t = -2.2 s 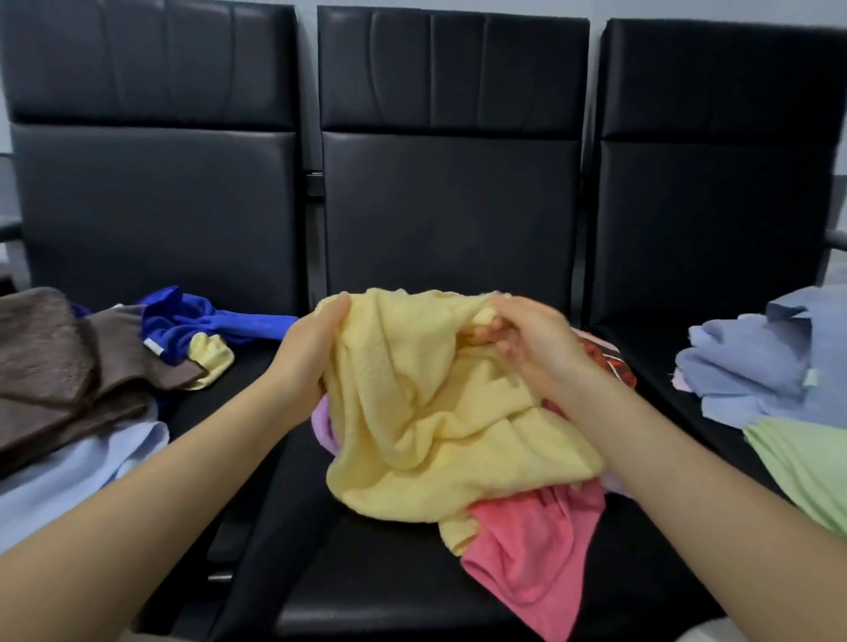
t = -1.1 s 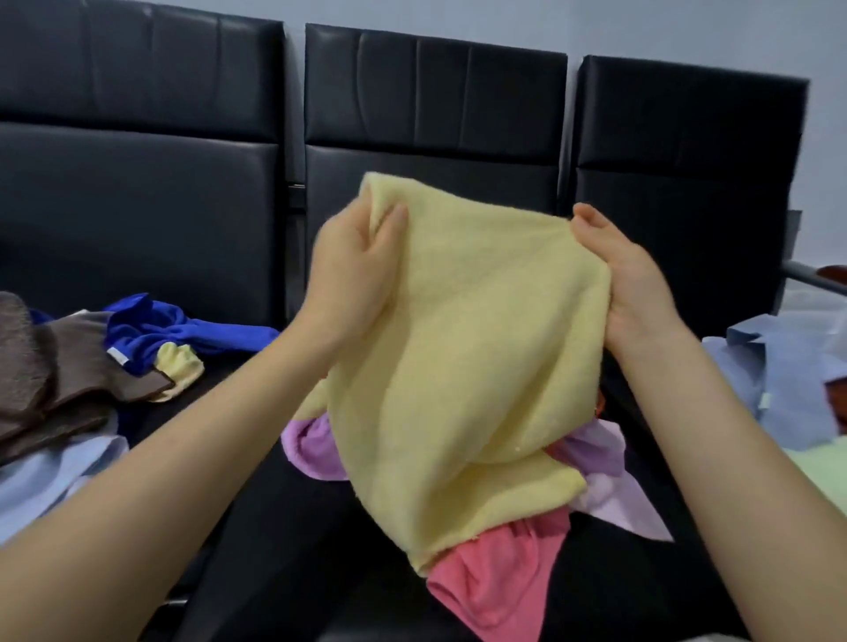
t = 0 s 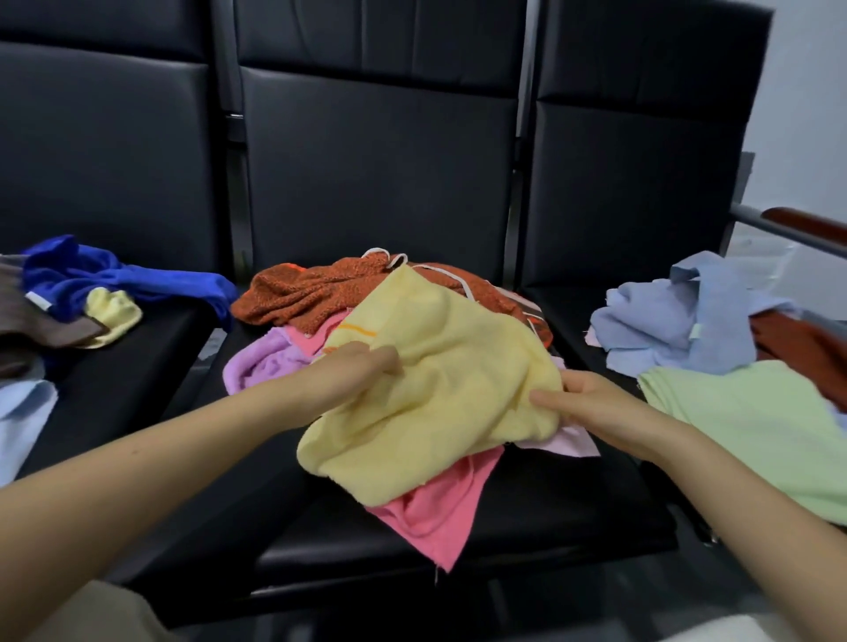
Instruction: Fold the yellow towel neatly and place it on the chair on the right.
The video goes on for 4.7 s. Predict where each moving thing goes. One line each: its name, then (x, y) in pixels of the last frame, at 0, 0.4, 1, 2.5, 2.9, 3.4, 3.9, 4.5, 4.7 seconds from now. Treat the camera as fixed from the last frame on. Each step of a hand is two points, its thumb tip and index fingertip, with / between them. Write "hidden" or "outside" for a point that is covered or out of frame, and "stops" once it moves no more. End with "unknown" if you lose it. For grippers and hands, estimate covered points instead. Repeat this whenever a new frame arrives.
yellow striped towel: (430, 387) (452, 338) (420, 363) (421, 436) (390, 401) (405, 446) (402, 460) (416, 435) (416, 434)
left hand: (409, 354)/(392, 367) (336, 237)/(353, 240) (327, 284)/(316, 299) (260, 280)/(278, 307) (220, 256)/(225, 260) (273, 326)/(269, 361) (275, 349)/(279, 352) (294, 325)/(304, 328) (308, 314)/(311, 323)
right hand: (521, 396)/(517, 396) (589, 283)/(574, 283) (512, 317)/(502, 321) (441, 278)/(446, 298) (448, 237)/(436, 243) (370, 363)/(395, 382) (321, 357)/(335, 364) (434, 336)/(454, 349) (418, 342)/(452, 359)

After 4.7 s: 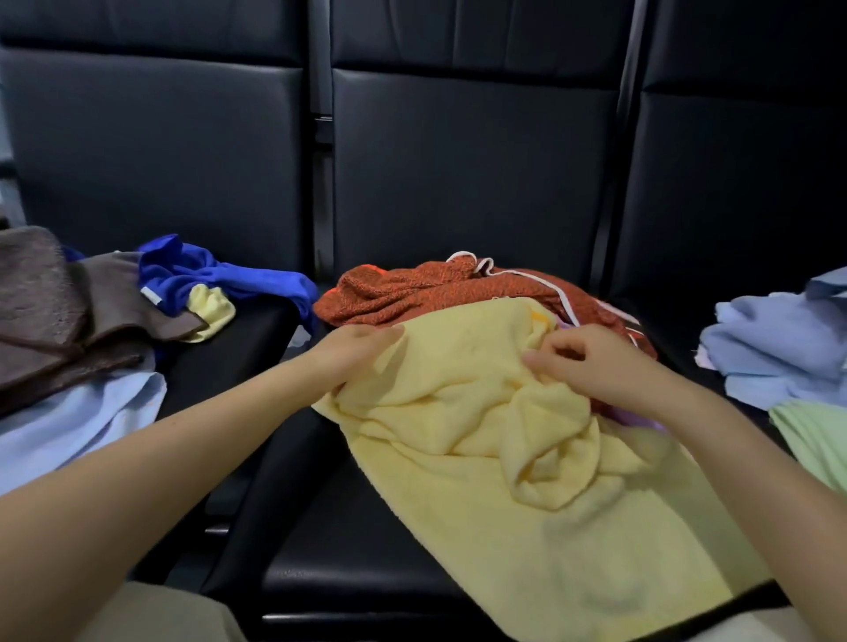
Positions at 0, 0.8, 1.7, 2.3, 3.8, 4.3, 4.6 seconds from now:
yellow striped towel: (513, 457) (510, 459) (504, 433) (509, 425) (521, 398) (507, 391) (516, 387)
left hand: (400, 320)/(400, 329) (389, 282)/(393, 311) (365, 247)/(369, 248) (373, 261)/(370, 270) (460, 361)/(457, 384) (491, 354)/(508, 373) (497, 342)/(441, 356)
right hand: (520, 357)/(559, 378) (491, 362)/(496, 374) (507, 285)/(502, 311) (597, 286)/(601, 273) (607, 400)/(594, 440) (567, 326)/(555, 363) (570, 333)/(554, 341)

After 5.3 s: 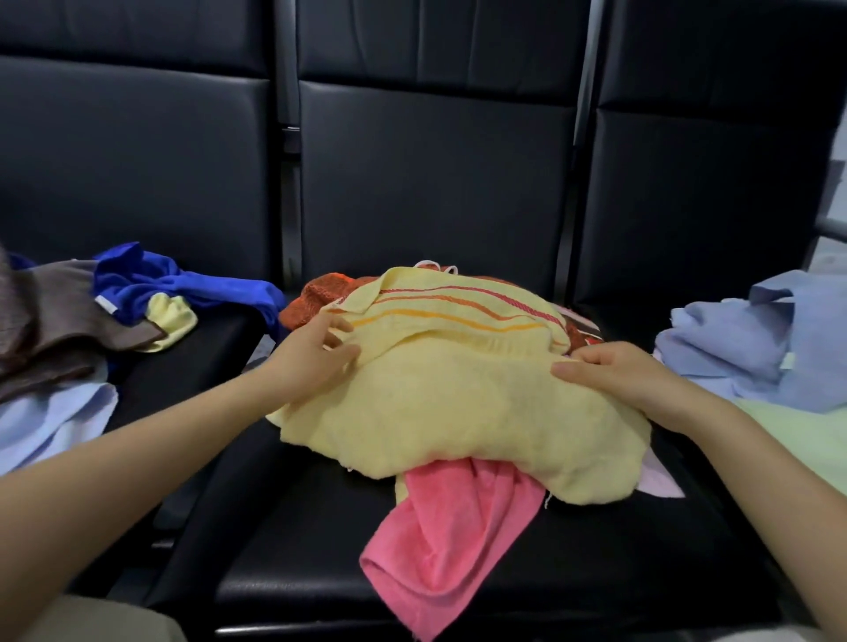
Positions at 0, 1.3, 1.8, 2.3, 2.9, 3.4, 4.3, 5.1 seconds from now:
yellow striped towel: (461, 387) (471, 378) (450, 357) (430, 356) (425, 356) (436, 323) (422, 423) (429, 430)
left hand: (359, 340)/(352, 329) (384, 299)/(381, 329) (355, 270)/(350, 294) (368, 276)/(371, 285) (339, 273)/(343, 293) (288, 132)/(295, 163) (290, 215)/(299, 218) (334, 294)/(324, 275)
right hand: (544, 364)/(575, 393) (575, 295)/(559, 313) (557, 302)/(561, 315) (539, 302)/(540, 302) (560, 320)/(556, 320) (652, 203)/(639, 203) (580, 250)/(572, 251) (539, 297)/(548, 273)

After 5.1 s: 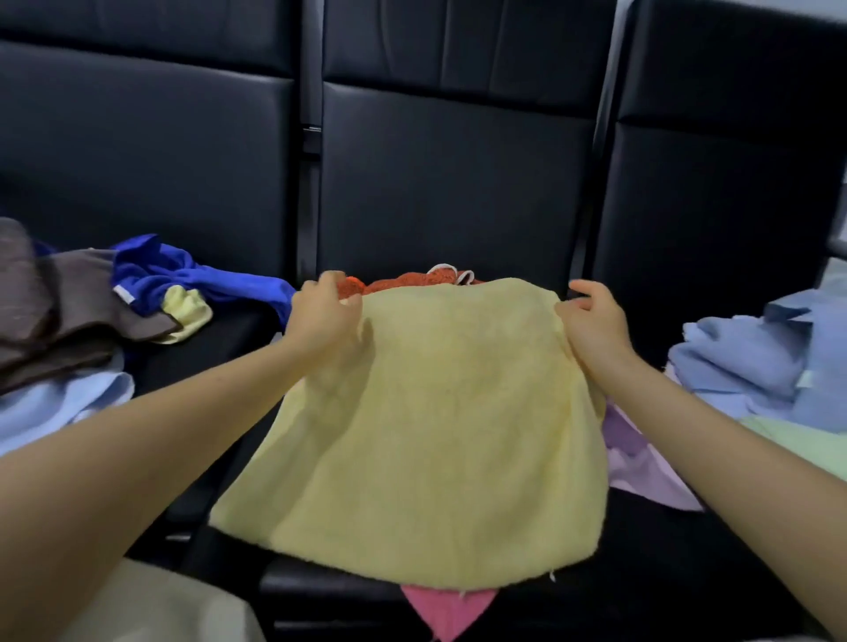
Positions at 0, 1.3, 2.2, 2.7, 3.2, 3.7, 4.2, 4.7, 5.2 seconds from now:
yellow striped towel: (443, 437) (458, 442) (452, 409) (468, 470) (464, 422) (459, 392) (462, 398) (458, 396) (470, 394)
left hand: (352, 295)/(342, 276) (462, 563)/(449, 556) (388, 463)/(336, 453) (375, 480)/(324, 520) (349, 336)/(346, 350) (344, 333)/(340, 318) (345, 356)/(319, 384) (356, 348)/(341, 352) (340, 335)/(339, 320)
right hand: (560, 307)/(569, 284) (531, 608)/(541, 555) (581, 436)/(578, 453) (580, 506)/(593, 565) (609, 354)/(603, 353) (572, 344)/(573, 362) (588, 359)/(591, 335) (580, 395)/(583, 407) (616, 360)/(595, 368)

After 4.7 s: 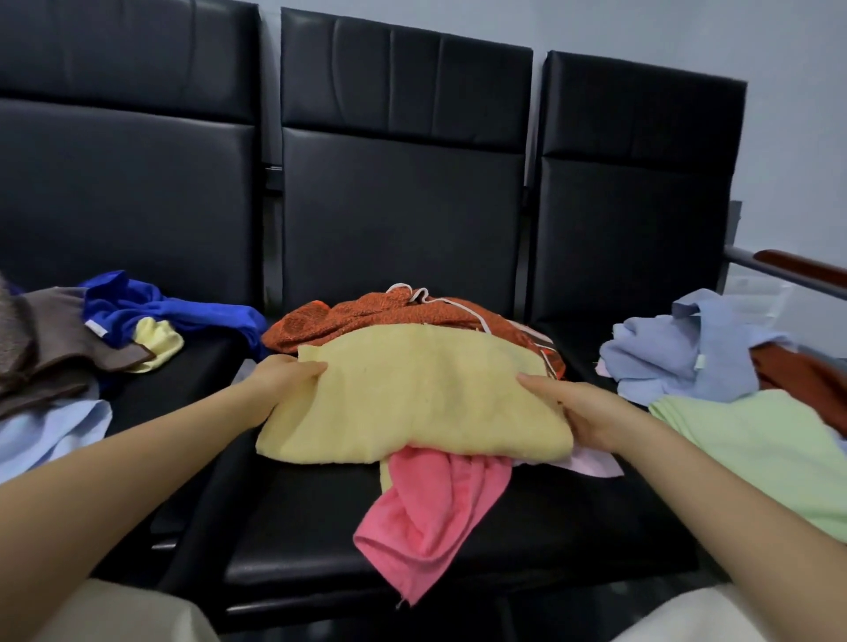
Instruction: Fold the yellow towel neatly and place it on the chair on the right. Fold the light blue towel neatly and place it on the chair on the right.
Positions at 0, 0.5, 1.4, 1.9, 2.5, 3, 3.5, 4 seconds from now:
yellow striped towel: (417, 394) (426, 392) (397, 397) (361, 404) (391, 362) (662, 371) (810, 458) (758, 443)
light blue towel: (682, 352) (682, 352) (682, 352) (682, 352) (682, 352) (682, 352) (682, 352) (692, 330)
left hand: (326, 361)/(313, 367) (311, 350)/(309, 338) (377, 339)/(378, 338) (321, 376)/(306, 395) (374, 315)/(362, 326) (617, 333)/(603, 340) (727, 422)/(720, 429) (598, 347)/(599, 354)
right hand: (514, 384)/(520, 395) (541, 353)/(529, 362) (441, 358)/(449, 336) (400, 368)/(427, 366) (426, 348)/(425, 335) (695, 335)/(691, 333) (810, 378)/(815, 379) (730, 256)/(715, 263)

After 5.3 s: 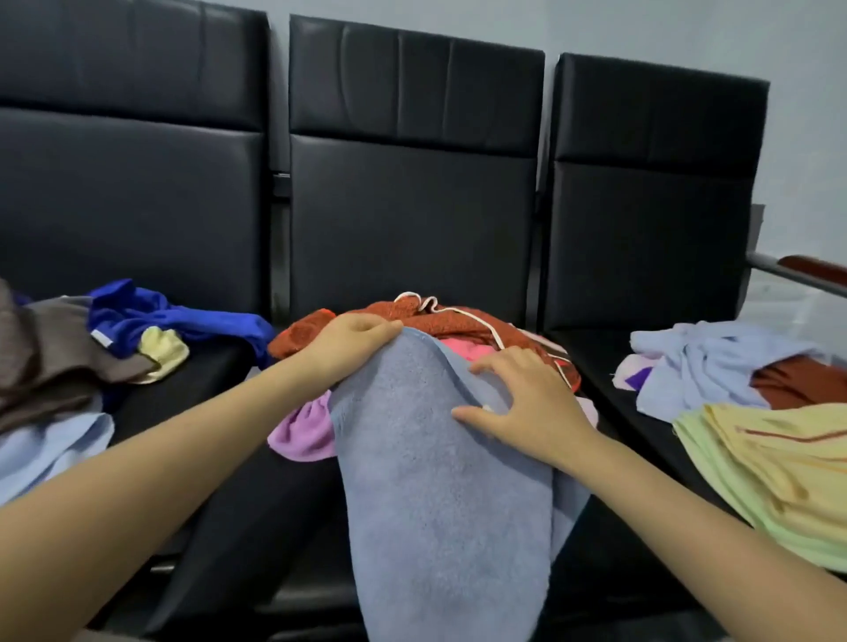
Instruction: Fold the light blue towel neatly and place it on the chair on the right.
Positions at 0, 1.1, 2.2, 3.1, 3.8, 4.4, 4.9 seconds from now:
light blue towel: (447, 490) (435, 498) (426, 443) (435, 440) (453, 481) (446, 438) (441, 439)
left hand: (402, 319)/(388, 352) (361, 361)/(356, 374) (368, 338)/(371, 327) (427, 529)/(422, 534) (369, 469)/(336, 488) (364, 375)/(346, 392) (340, 394)/(333, 399)
right hand: (452, 408)/(464, 373) (487, 405)/(487, 404) (532, 354)/(542, 338) (535, 476)/(539, 488) (545, 470)/(547, 503) (530, 373)/(527, 383) (532, 395)/(539, 409)

